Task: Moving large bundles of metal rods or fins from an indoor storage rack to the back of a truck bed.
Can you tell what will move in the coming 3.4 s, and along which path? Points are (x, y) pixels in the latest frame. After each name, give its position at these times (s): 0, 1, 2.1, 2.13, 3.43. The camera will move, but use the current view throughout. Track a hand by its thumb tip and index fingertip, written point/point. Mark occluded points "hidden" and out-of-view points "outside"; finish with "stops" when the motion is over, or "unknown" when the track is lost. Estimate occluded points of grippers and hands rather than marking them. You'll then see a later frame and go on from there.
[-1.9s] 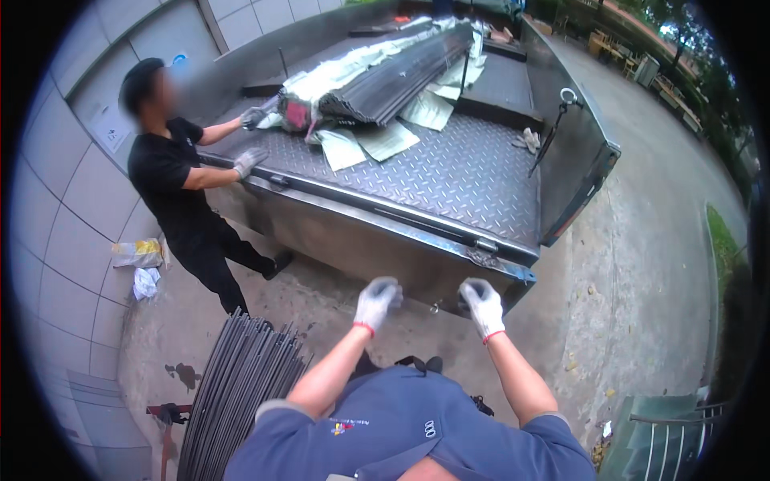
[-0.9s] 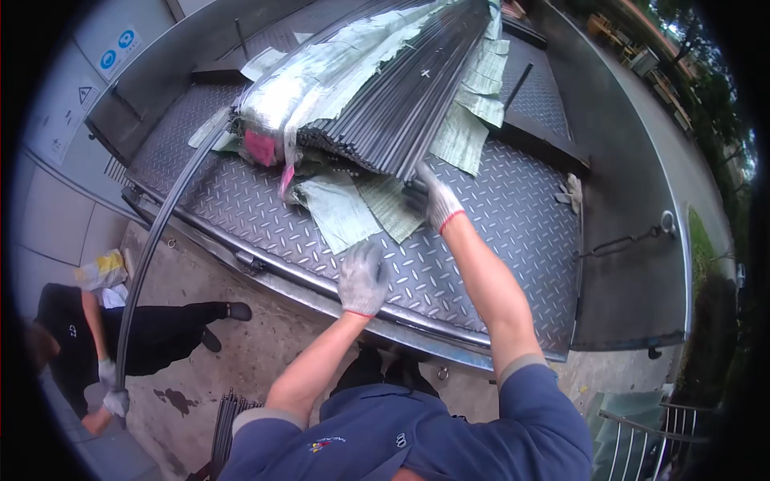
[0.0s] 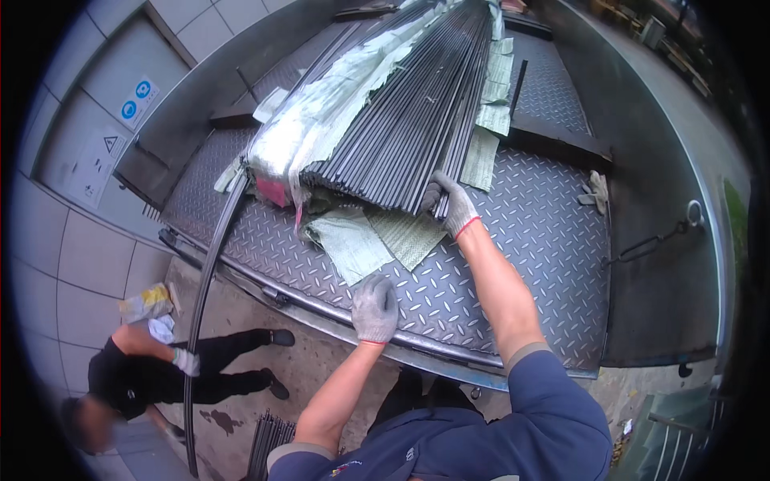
bunch of long dark metal rods: (463, 114) (429, 284) (400, 366) (397, 367) (352, 455)
left hand: (389, 291)/(390, 285) (414, 339)/(409, 337) (353, 475)/(337, 459) (355, 475)/(340, 460) outside
right hand: (438, 171)/(437, 181) (343, 429)/(344, 429) (380, 394)/(356, 392) (380, 392)/(362, 389) (395, 374)/(385, 363)

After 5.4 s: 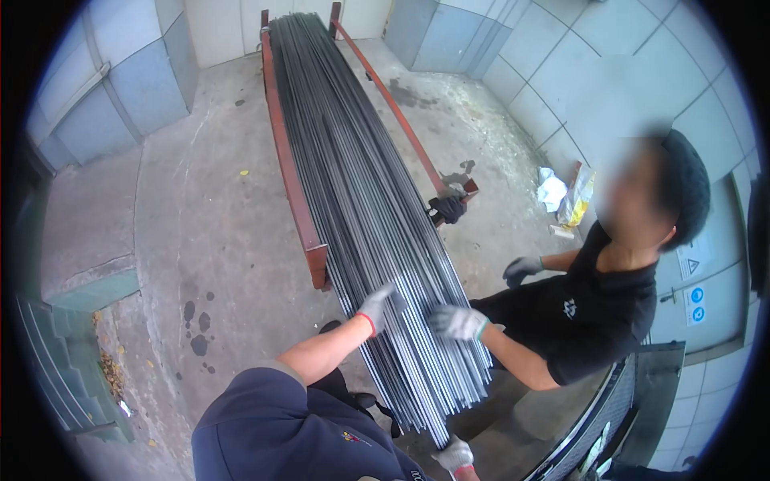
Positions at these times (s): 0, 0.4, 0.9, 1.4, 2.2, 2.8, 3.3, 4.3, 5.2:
bunch of long dark metal rods: (367, 259) (360, 250) (358, 235) (335, 207) hidden hidden hidden hidden hidden
left hand: (393, 287)/(401, 296) (383, 271)/(391, 276) (394, 300)/(400, 302) (365, 248)/(364, 254) (390, 319)/(390, 315) (386, 462)/(387, 463) outside outside outside
right hand: (431, 454)/(449, 443) (413, 428)/(433, 406) (393, 386)/(414, 375) (393, 394)/(417, 377) (402, 343)/(414, 344) outside outside outside outside

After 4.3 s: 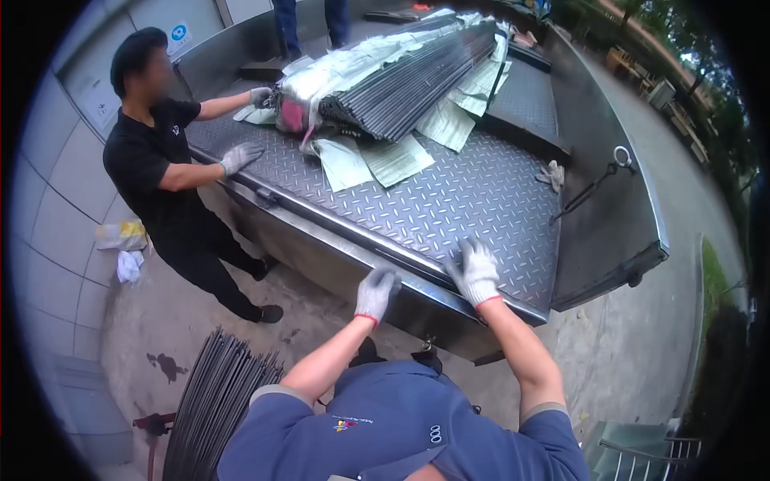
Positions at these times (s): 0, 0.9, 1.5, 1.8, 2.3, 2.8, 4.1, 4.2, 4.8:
bunch of long dark metal rods: hidden (434, 99) (445, 106) (456, 95) (453, 79) (433, 127) (434, 126) (453, 136) (424, 152)
left hand: (389, 274)/(394, 273) (378, 215)/(376, 206) (378, 222)/(379, 212) (383, 219)/(385, 212) (385, 224)/(385, 215) (375, 204)/(378, 194) (392, 162)/(392, 165) (407, 171)/(407, 178) (381, 182)/(372, 187)
right hand: (448, 262)/(462, 242) (404, 141)/(403, 149) (431, 146)/(419, 149) (436, 135)/(425, 135) (420, 148)/(423, 155) (392, 178)/(391, 187) (375, 195)/(368, 200) (392, 197)/(385, 199) (379, 193)/(369, 195)

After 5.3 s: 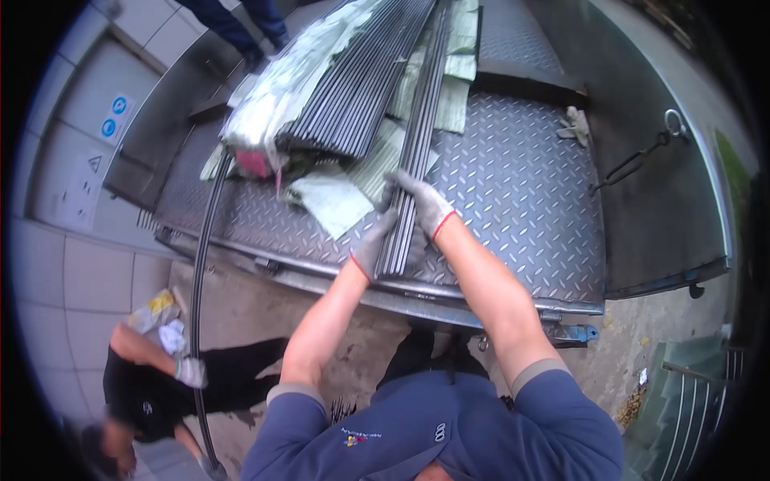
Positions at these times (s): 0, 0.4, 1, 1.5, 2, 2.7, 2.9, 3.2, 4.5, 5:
bunch of long dark metal rods: (420, 126) (423, 112) (391, 275) (397, 361) (381, 407) (358, 376) (361, 365) (387, 293) (394, 321) (367, 370)
left hand: (389, 207)/(421, 226) (412, 220)/(414, 231) (355, 448)/(366, 444) outside (344, 474)/(365, 474) (345, 429)/(334, 412) (342, 417)/(337, 404) (350, 418)/(350, 408) (354, 460)/(359, 454) (331, 472)/(334, 464)
right hand: (399, 172)/(390, 177) (399, 174)/(398, 184) (364, 395)/(353, 391) (396, 358)/(375, 354) (403, 323)/(385, 323) (383, 313)/(366, 311) (386, 315)/(371, 312) (380, 330)/(373, 325) (387, 341)/(378, 338) (363, 403)/(359, 398)

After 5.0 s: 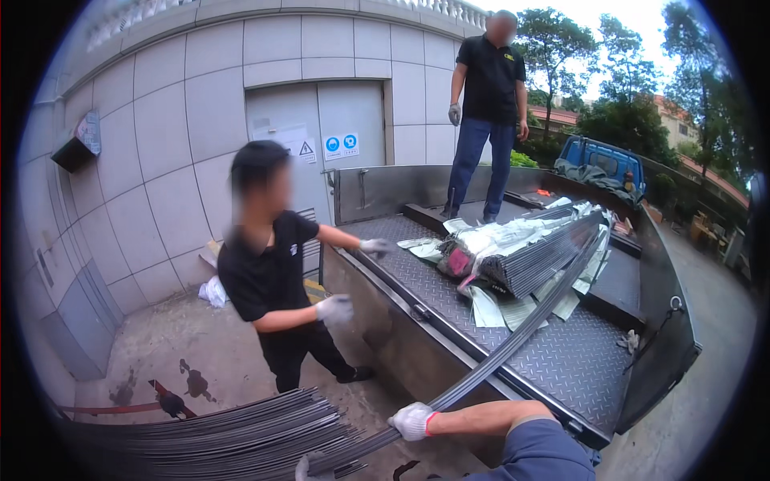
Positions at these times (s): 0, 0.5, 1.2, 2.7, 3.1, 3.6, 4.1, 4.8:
bunch of long dark metal rods: (445, 399) (330, 451) (288, 454) (207, 479) outside outside stops
left hand: (308, 458)/(322, 454) (248, 461)/(252, 451) (265, 446)/(271, 446) (247, 461)/(256, 457) (191, 476)/(198, 473) (201, 469)/(208, 468) (208, 467)/(214, 467) (231, 476)/(220, 480)
right hand: (401, 432)/(398, 429) (338, 452)/(338, 448) (438, 401)/(434, 392) (380, 442)/(380, 433) (393, 454)/(396, 447) (381, 446)/(379, 439) (336, 464)/(337, 455) (266, 449)/(269, 437)

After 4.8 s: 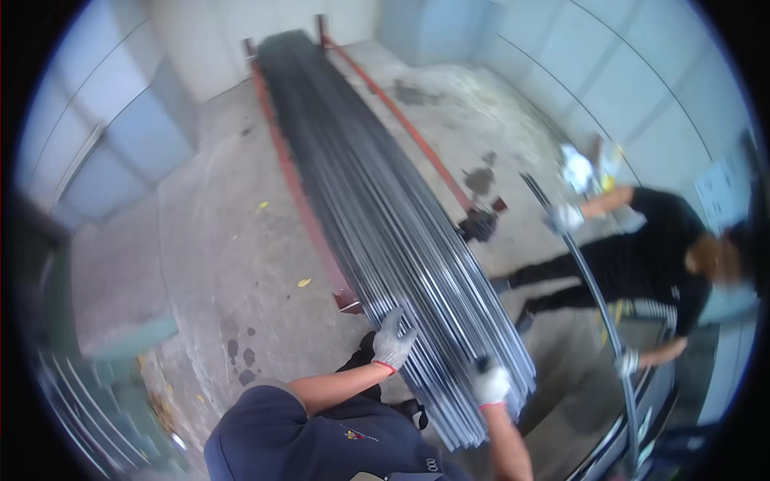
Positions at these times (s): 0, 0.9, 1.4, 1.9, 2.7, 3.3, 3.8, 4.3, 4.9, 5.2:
left hand: (412, 330)/(397, 310) (447, 472)/(455, 466) outside outside stops
right hand: (465, 368)/(479, 364) outside outside outside outside outside outside outside outside outside

